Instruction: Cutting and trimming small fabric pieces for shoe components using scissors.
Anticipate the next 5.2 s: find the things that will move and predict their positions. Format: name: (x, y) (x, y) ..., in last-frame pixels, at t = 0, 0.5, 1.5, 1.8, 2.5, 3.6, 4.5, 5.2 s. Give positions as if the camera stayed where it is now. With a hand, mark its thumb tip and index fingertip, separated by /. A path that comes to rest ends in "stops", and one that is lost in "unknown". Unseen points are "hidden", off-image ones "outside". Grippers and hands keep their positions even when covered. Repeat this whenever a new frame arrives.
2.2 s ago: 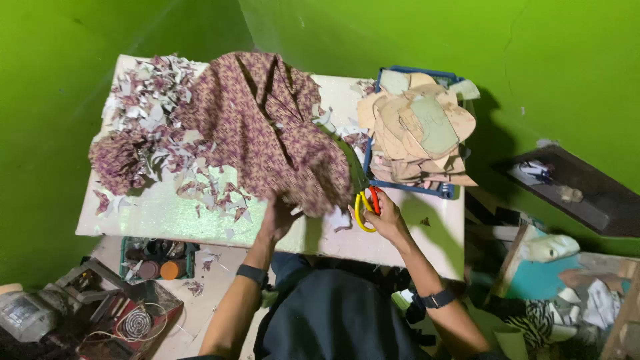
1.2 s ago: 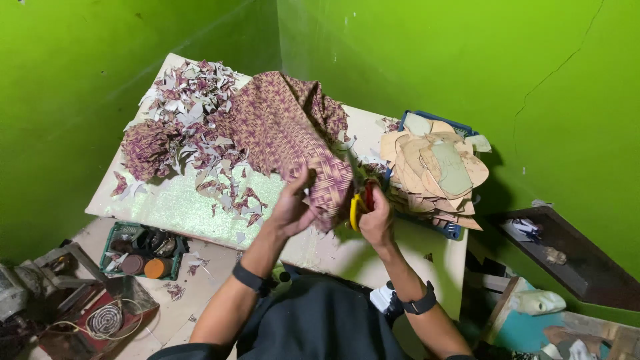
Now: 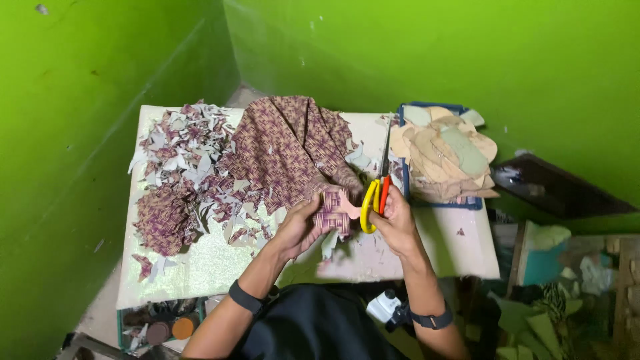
scissors with red and yellow handles: (381, 180) (347, 187) (358, 186) (375, 180) (385, 182) (384, 184) (384, 191) (372, 246)
small pink template with patterned fabric piece: (345, 207) (318, 205) (316, 192) (321, 196) (328, 197) (330, 201) (332, 204) (326, 184)
left hand: (315, 195)/(331, 197) (300, 185)/(331, 186) (314, 190)/(321, 182) (321, 194)/(329, 184) (327, 200)/(332, 204) (330, 206)/(337, 206) (333, 207)/(336, 203) (327, 186)/(325, 197)
right hand: (366, 211)/(373, 187) (330, 213)/(342, 193) (335, 205)/(348, 193) (339, 196)/(356, 186) (347, 200)/(363, 192) (348, 195)/(367, 194) (350, 203)/(367, 199) (370, 253)/(357, 257)

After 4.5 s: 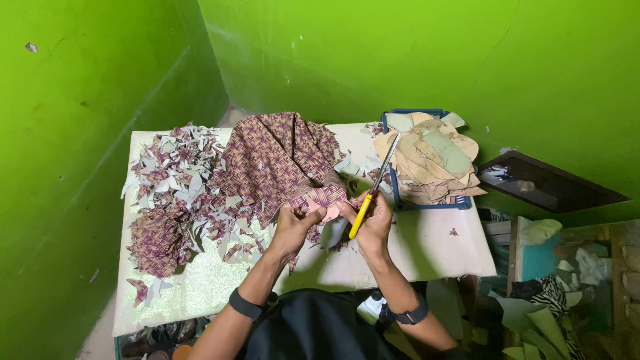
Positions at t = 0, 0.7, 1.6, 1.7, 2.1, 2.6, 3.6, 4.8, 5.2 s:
scissors with red and yellow handles: (373, 190) (367, 246) (341, 239) (342, 237) (343, 237) (344, 238) (350, 241) (347, 245) (368, 253)
large purple patterned fabric sheet: (280, 165) (288, 164) (292, 165) (292, 166) (291, 168) (296, 168) (293, 168) (297, 166) (300, 166)
small pink template with patterned fabric piece: (323, 208) (315, 189) (306, 192) (305, 195) (310, 203) (312, 205) (313, 208) (305, 207) (303, 213)
left hand: (324, 210)/(327, 207) (317, 190)/(316, 201) (303, 197)/(297, 208) (305, 200)/(307, 212) (311, 207)/(313, 224) (314, 208)/(318, 230) (315, 212)/(317, 221) (306, 212)/(306, 216) (307, 217)/(303, 213)
right hand: (341, 205)/(357, 199) (366, 252)/(354, 258) (348, 242)/(330, 258) (347, 238)/(331, 259) (352, 237)/(333, 265) (355, 240)/(336, 268) (359, 242)/(341, 271) (362, 250)/(351, 277) (386, 261)/(373, 282)

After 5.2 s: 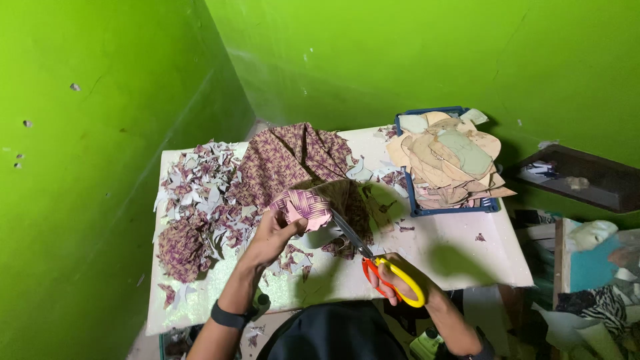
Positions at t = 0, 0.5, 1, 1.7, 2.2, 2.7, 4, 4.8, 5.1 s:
scissors with red and yellow handles: (370, 257) (394, 253) (414, 245) (416, 235) (415, 232) (410, 229) (394, 227) (388, 228) (394, 224)
large purple patterned fabric sheet: (299, 173) (310, 174) (325, 173) (331, 172) (332, 169) (335, 165) (325, 167) stops
small pink template with patterned fabric piece: (304, 219) (326, 233) (350, 233) (358, 230) (365, 227) (368, 221) (370, 213) stops
left hand: (307, 222)/(305, 219) (327, 236)/(312, 243) (353, 237)/(333, 245) (358, 236)/(348, 241) (366, 233)/(349, 240) (371, 224)/(365, 219) (372, 217)/(367, 221) (375, 212)/(372, 206) (375, 217)/(374, 219)
right hand: (386, 265)/(378, 287) (419, 262)/(400, 276) (434, 256)/(431, 256) (431, 245)/(429, 243) (424, 241)/(425, 241) (415, 237)/(422, 240) (420, 235)/(405, 243) (409, 233)/(393, 242) (425, 228)/(393, 239)

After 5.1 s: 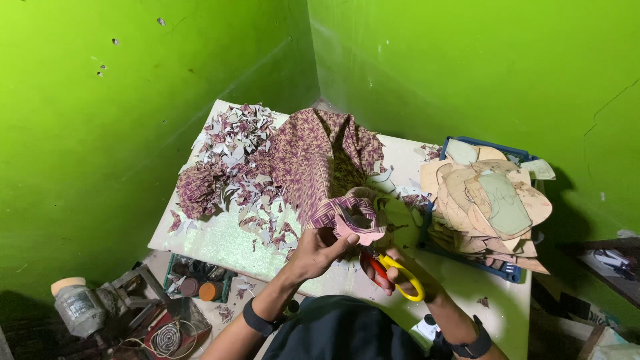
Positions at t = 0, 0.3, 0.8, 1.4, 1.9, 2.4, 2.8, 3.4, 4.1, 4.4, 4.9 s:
scissors with red and yellow handles: (372, 253) (373, 254) (374, 254) (386, 256) (389, 258) (389, 261) (385, 256) (383, 257) (387, 238) (370, 214) (312, 202)
large purple patterned fabric sheet: (322, 168) (323, 169) (322, 167) (322, 166) (326, 170) (326, 171) (328, 170) (328, 175) (342, 182) stops
small pink template with patterned fabric piece: (356, 232) (356, 232) (357, 234) (350, 249) (337, 263) (327, 274) (326, 269) (316, 275) (300, 197) (288, 204) (232, 202)
left hand: (353, 238)/(354, 239) (353, 237)/(353, 237) (355, 239)/(354, 245) (347, 253)/(349, 237) (337, 269)/(340, 259) (325, 277)/(322, 266) (322, 275)/(318, 267) (312, 273)/(310, 263) (300, 204)/(303, 158) (293, 208)/(267, 160) (214, 212)/(185, 161)
right hand: (395, 272)/(369, 267) (389, 274)/(373, 275) (393, 272)/(367, 275) (408, 272)/(386, 276) (404, 284)/(399, 279) (424, 280)/(404, 276) (415, 270)/(387, 266) (403, 270)/(389, 254) (383, 257)/(382, 255) (338, 246)/(346, 227) (269, 215)/(283, 205)

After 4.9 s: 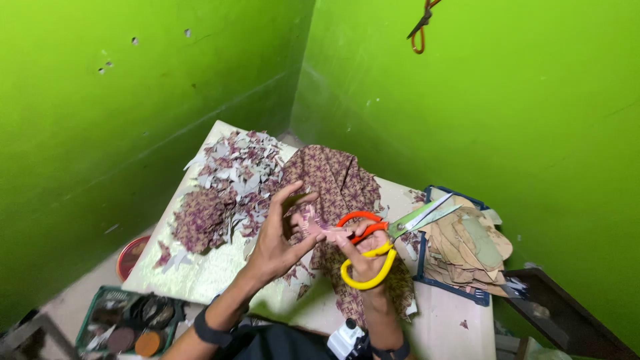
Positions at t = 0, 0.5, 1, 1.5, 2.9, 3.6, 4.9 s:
scissors with red and yellow handles: (390, 233) (341, 235) (342, 234) (335, 216) (324, 226) (331, 227) (289, 237)
small pink template with patterned fabric piece: (320, 227) (269, 228) (269, 222) (261, 215) (271, 230) (285, 222) (261, 152)
left hand: (319, 236)/(299, 184) (256, 225)/(239, 178) (254, 215)/(250, 185) (247, 210)/(246, 181) (270, 234)/(274, 230) (279, 231)/(277, 204) (263, 179)/(249, 142)
right hand: (341, 241)/(357, 233) (291, 241)/(310, 228) (290, 233)/(311, 221) (284, 218)/(303, 211) (283, 233)/(298, 226) (293, 227)/(310, 223) (276, 260)/(286, 238)

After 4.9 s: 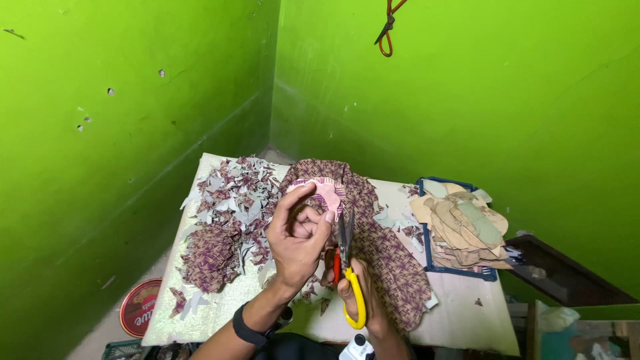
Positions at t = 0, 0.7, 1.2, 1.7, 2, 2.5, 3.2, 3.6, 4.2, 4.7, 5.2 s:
scissors with red and yellow handles: (346, 262) (342, 255) (344, 255) (344, 255) (346, 256) (350, 253) (373, 241) (398, 241) (385, 252) (375, 263) (415, 277)
small pink template with patterned fabric piece: (324, 192) (324, 191) (323, 188) (326, 189) (328, 191) (333, 194) (334, 206) (349, 233) (336, 243) (332, 253) (363, 266)
left hand: (330, 217)/(311, 184) (329, 215)/(311, 185) (328, 216)/(309, 182) (332, 216)/(312, 183) (333, 217)/(314, 185) (337, 222)/(318, 189) (334, 234)/(326, 199) (341, 255)/(341, 218) (331, 254)/(332, 262) (335, 261)/(337, 254) (365, 274)/(366, 266)
right hand: (343, 287)/(339, 262) (333, 278)/(332, 266) (338, 280)/(334, 266) (336, 285)/(331, 265) (339, 285)/(332, 263) (345, 281)/(340, 265) (359, 255)/(354, 247) (354, 248)/(370, 239) (345, 253)/(360, 247) (342, 265)/(355, 261) (375, 282)/(388, 277)

